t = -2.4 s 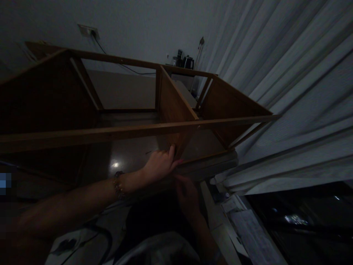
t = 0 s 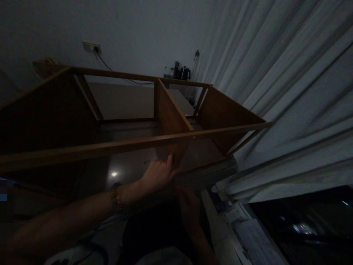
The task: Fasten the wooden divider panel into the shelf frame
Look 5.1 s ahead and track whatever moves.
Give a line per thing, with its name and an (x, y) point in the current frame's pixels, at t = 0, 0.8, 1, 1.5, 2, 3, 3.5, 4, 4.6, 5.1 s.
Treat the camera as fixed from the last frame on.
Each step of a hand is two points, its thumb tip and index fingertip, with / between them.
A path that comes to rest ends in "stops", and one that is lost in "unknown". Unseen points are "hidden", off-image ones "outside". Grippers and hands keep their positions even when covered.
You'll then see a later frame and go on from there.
right hand: (181, 192)/(176, 188) (177, 193)/(172, 193) (178, 192)/(173, 193) (177, 195)/(173, 187) (182, 194)/(178, 188) (182, 191)/(179, 186) (185, 189)/(179, 187) (183, 192)/(181, 184) (177, 196)/(168, 193) (176, 194)/(174, 185)

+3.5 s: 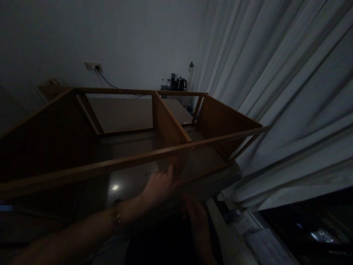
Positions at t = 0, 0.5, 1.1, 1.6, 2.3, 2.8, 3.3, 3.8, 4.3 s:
small metal hex key: (181, 196) (182, 196) (177, 202) (174, 198) (181, 201) (181, 197) (179, 198) (180, 198) (174, 202)
left hand: (180, 180)/(172, 167) (180, 180)/(172, 167) (180, 180)/(172, 167) (180, 181)/(173, 167) (179, 180)/(172, 167) (179, 179)/(171, 171) (178, 180)/(166, 175) (177, 180)/(166, 174) (179, 180)/(170, 171)
right hand: (188, 200)/(182, 199) (186, 204)/(183, 196) (180, 209)/(171, 206) (179, 207)/(177, 197) (185, 204)/(184, 202) (187, 200)/(186, 197) (182, 207)/(176, 206) (184, 205)/(181, 201) (179, 211)/(172, 204)

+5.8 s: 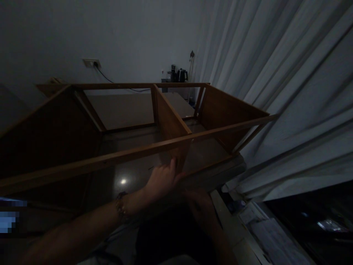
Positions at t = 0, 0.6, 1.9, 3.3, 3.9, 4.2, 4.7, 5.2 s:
right hand: (190, 199)/(183, 194) (190, 193)/(189, 193) (192, 194)/(190, 188) (189, 200)/(184, 192) (189, 193)/(189, 190) (192, 191)/(191, 186) (190, 199)/(184, 197) (187, 198)/(187, 200)

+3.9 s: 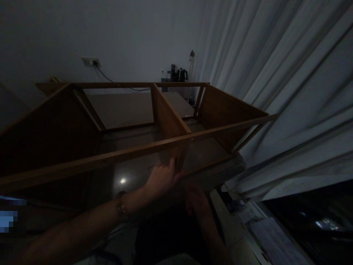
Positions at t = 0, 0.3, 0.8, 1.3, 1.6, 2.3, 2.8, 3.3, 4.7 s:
small metal hex key: (184, 188) (185, 188) (184, 191) (185, 192) (183, 189) (182, 192) stops
right hand: (188, 193)/(188, 189) (191, 191)/(191, 186) (190, 198)/(183, 196) (187, 197)/(186, 199) (187, 192)/(184, 201) (185, 198)/(183, 193) (181, 201)/(179, 199) (175, 201)/(175, 200) (184, 199)/(177, 196)

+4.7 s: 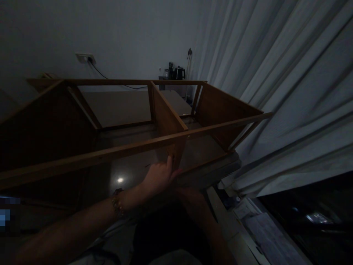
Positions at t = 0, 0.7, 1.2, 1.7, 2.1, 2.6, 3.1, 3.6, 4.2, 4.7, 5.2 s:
small metal hex key: (176, 190) (178, 186) (176, 190) (179, 182) (178, 186) (178, 182) (179, 186) (177, 189) (180, 184) (180, 185) (178, 188)
right hand: (181, 196)/(174, 193) (183, 190)/(181, 185) (177, 197)/(174, 194) (184, 190)/(181, 183) (185, 190)/(182, 185) (186, 188)/(184, 178) (183, 191)/(179, 187) (178, 195)/(174, 192) (187, 187)/(186, 180) (183, 191)/(181, 180) (180, 193)/(178, 190)

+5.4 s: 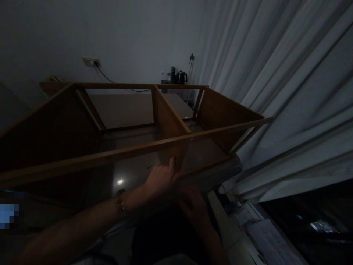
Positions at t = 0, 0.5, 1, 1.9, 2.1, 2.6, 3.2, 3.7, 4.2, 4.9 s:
small metal hex key: (179, 192) (179, 188) (180, 190) (180, 185) (180, 185) (181, 184) (179, 189) (180, 184) (180, 187) (181, 187)
right hand: (180, 201)/(178, 193) (189, 191)/(193, 181) (183, 197)/(184, 191) (184, 194)/(186, 189) (181, 201)/(185, 188) (188, 189)/(187, 181) (182, 196)/(185, 192) (185, 191)/(189, 181) (181, 195)/(183, 186) (190, 189)/(186, 184)

